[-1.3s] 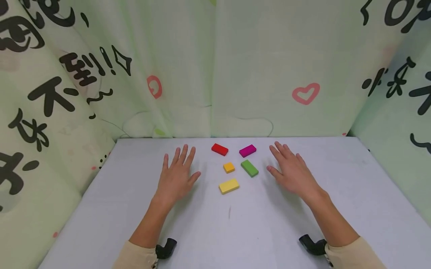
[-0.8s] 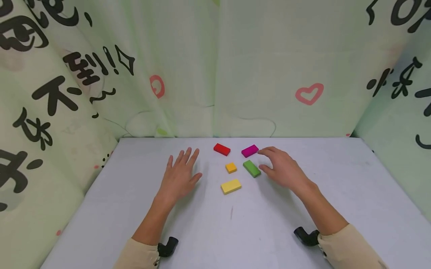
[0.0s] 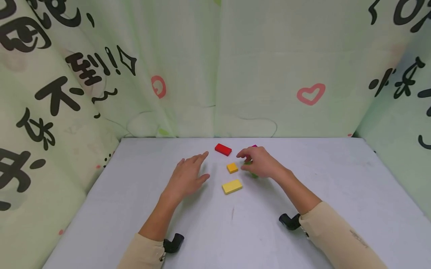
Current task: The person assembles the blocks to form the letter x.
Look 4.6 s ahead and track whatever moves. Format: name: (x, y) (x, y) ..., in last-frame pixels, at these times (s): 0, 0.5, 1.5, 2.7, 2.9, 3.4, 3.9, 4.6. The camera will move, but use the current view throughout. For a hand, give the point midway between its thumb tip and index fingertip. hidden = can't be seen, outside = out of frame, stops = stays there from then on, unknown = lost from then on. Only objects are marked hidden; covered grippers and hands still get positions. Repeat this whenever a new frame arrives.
small orange square block: (232, 168) (232, 168) (232, 167) (236, 168) (238, 169) (242, 173) (245, 181) (246, 195)
left hand: (214, 164) (215, 165) (216, 168) (221, 172) (222, 173) (226, 174) (228, 175) (231, 175)
right hand: (244, 162) (238, 165) (234, 167) (238, 168) (240, 168) (245, 172) (248, 181) (249, 195)

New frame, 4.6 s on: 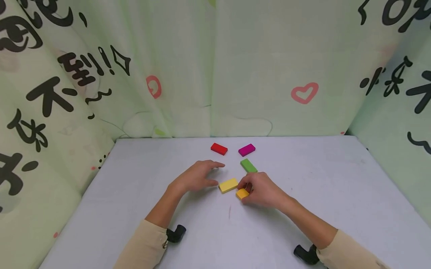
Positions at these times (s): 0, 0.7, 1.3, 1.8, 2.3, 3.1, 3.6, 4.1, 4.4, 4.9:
left hand: (227, 174) (231, 177) (237, 181) (238, 185) (237, 186) (236, 186) (236, 186) (236, 186) (236, 186) (233, 189)
right hand: (245, 194) (242, 196) (243, 197) (245, 196) (249, 195) (250, 201) (250, 205) stops

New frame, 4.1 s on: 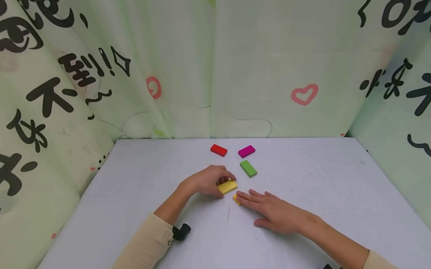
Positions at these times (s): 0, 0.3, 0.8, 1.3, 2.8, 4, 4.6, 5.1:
yellow rectangular block: (228, 187) (228, 187) (224, 189) (220, 193) (224, 206) (225, 206) stops
left hand: (236, 188) (235, 188) (233, 190) (229, 193) (233, 208) stops

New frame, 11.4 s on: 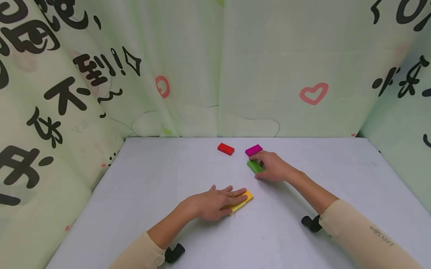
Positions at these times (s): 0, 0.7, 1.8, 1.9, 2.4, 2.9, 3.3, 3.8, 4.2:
green rectangular block: (255, 167) (256, 168) (261, 180) (261, 180) (262, 190) (262, 198) (263, 202) (261, 205) (259, 207)
right hand: (257, 167) (258, 169) (262, 180) (262, 181) (264, 190) (262, 198) (264, 202) (262, 205) (260, 207)

